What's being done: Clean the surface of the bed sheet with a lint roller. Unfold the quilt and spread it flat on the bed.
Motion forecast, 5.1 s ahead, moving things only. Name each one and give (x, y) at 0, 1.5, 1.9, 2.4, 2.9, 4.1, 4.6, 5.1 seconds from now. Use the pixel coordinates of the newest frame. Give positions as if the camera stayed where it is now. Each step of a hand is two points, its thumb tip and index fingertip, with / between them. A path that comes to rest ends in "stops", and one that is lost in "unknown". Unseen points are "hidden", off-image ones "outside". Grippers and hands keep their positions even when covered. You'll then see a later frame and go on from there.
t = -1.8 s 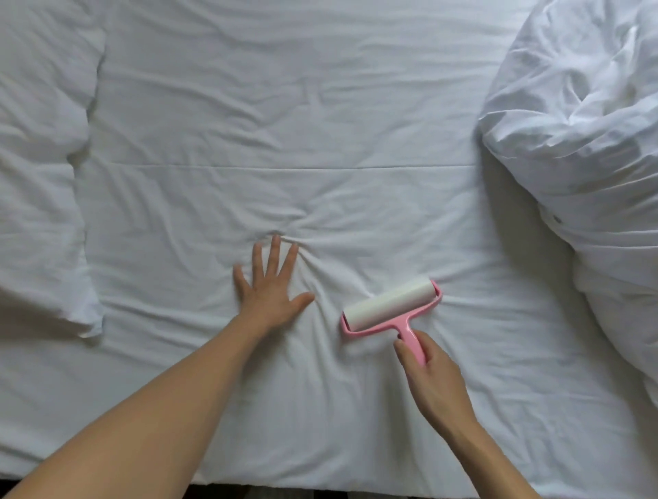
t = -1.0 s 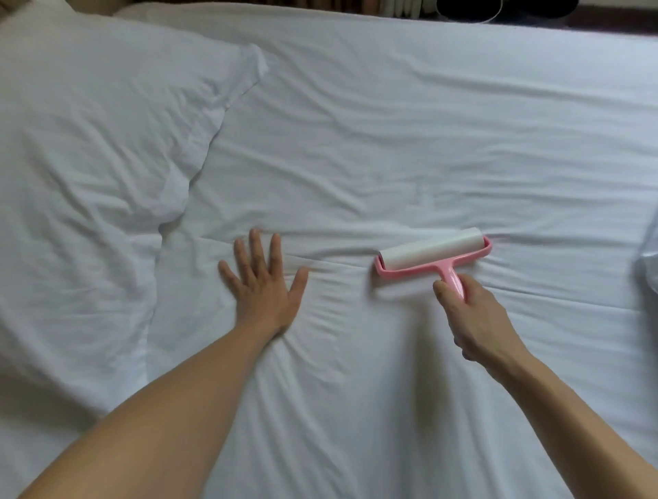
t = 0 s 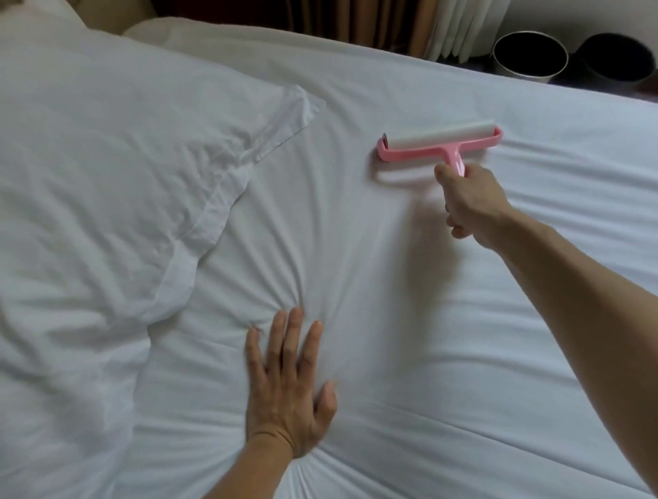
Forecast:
pink lint roller: (441, 145) outside outside hidden hidden outside outside outside
left hand: (326, 386)/(310, 325) outside outside unknown
right hand: (444, 167)/(442, 183) outside outside unknown

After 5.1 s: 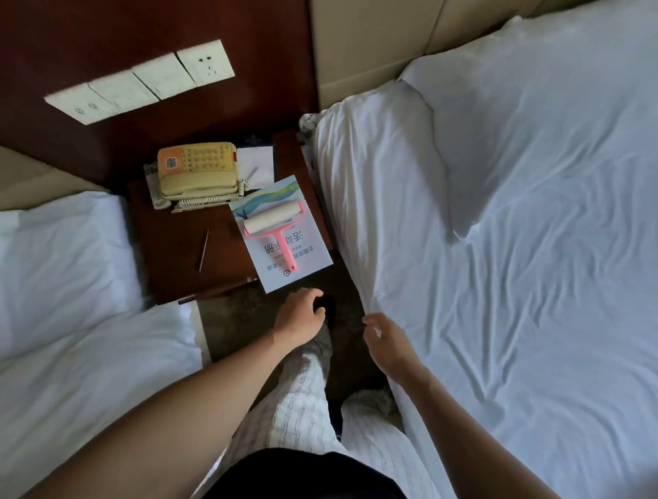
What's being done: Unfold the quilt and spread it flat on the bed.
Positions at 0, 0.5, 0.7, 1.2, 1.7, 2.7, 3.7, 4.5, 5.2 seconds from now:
left hand: (323, 306)/(322, 292) (530, 426)/(532, 392) (624, 488)/(632, 450) outside outside outside outside outside outside
right hand: (371, 328)/(363, 321) (584, 473)/(581, 437) outside outside outside outside outside outside outside

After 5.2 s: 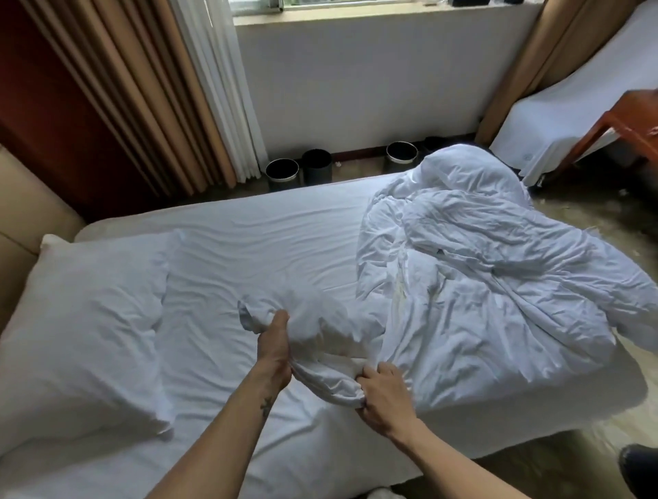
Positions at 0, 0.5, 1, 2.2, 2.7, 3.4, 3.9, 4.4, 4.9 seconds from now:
white quilt: (463, 288) (388, 296) (385, 297) (428, 264) (380, 285) (387, 302) (403, 283) (370, 284) (279, 217)
left hand: (290, 312)/(295, 313) (115, 287)/(132, 296) (244, 361)/(254, 370) (168, 180)/(165, 175) (227, 306)/(222, 316) (227, 343)/(233, 339) (196, 335)/(187, 324) (188, 353)/(178, 343) (45, 107)/(48, 114)
right hand: (360, 409)/(362, 402) (221, 375)/(233, 374) (244, 383)/(251, 374) (289, 292)/(309, 305) (219, 334)/(237, 346) (246, 388)/(254, 376) (314, 352)/(310, 343) (250, 375)/(269, 387) (86, 203)/(78, 197)

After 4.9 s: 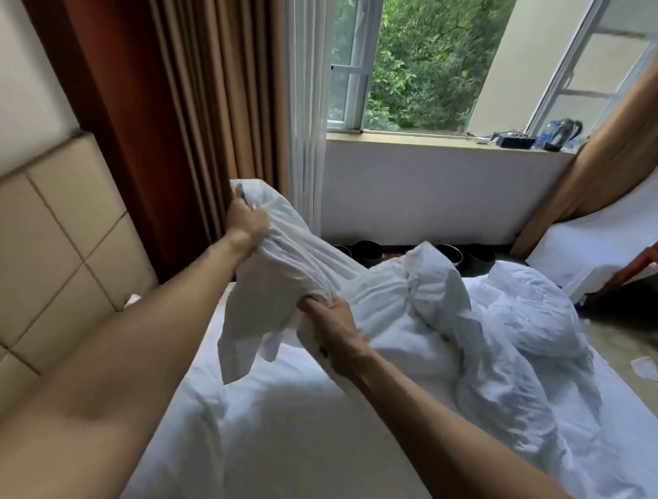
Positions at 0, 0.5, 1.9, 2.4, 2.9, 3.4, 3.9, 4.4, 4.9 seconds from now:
white quilt: (452, 340) (416, 362) (377, 365) (388, 381) (405, 454) outside outside outside outside
left hand: (262, 214)/(248, 216) (262, 353)/(264, 361) (278, 439)/(276, 427) (296, 448)/(280, 473) outside outside outside outside outside
right hand: (303, 308)/(301, 303) (246, 391)/(245, 391) (327, 398)/(321, 388) outside outside outside outside outside outside

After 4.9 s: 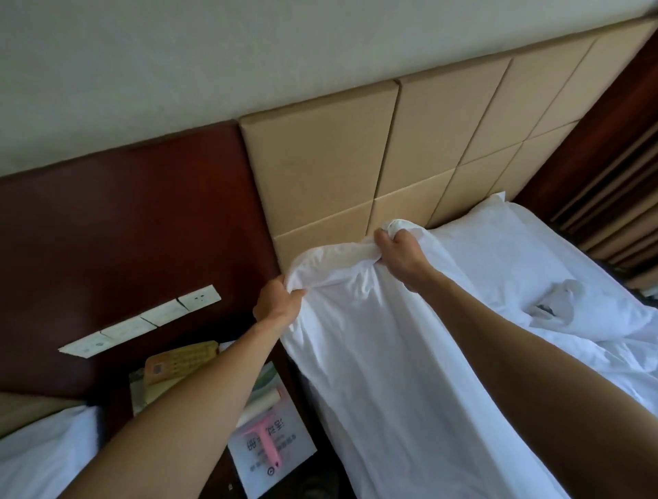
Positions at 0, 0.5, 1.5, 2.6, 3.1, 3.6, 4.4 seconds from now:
white quilt: (452, 381) (421, 369) outside (622, 424) (637, 428) (619, 315) (576, 378)
left hand: (304, 286)/(295, 283) (285, 290)/(286, 291) (494, 370)/(491, 365) (516, 332)/(501, 308) (538, 320)/(535, 314) (595, 193)/(555, 177) (497, 275)/(474, 254)
right hand: (381, 231)/(380, 259) (360, 261)/(356, 273) (607, 442)/(585, 422) (560, 320)/(560, 315) (587, 313)/(587, 313) outside (507, 313)/(513, 319)

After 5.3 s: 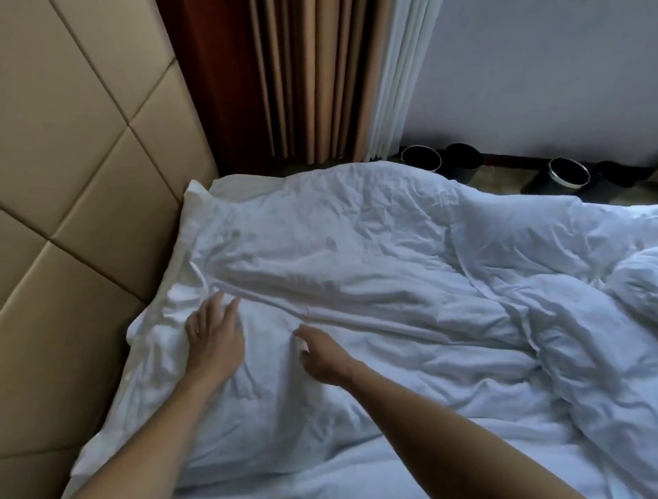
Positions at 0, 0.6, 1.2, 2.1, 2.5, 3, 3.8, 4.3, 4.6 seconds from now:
white quilt: (411, 319) (411, 319) (411, 319) (411, 319) (444, 330) (457, 328) (532, 336) (589, 376) (641, 405)
left hand: (237, 330)/(233, 306) (403, 444)/(392, 402) outside outside outside/(636, 434) outside outside outside outside
right hand: (307, 352)/(298, 336) (493, 450)/(477, 414) outside outside outside outside outside outside outside

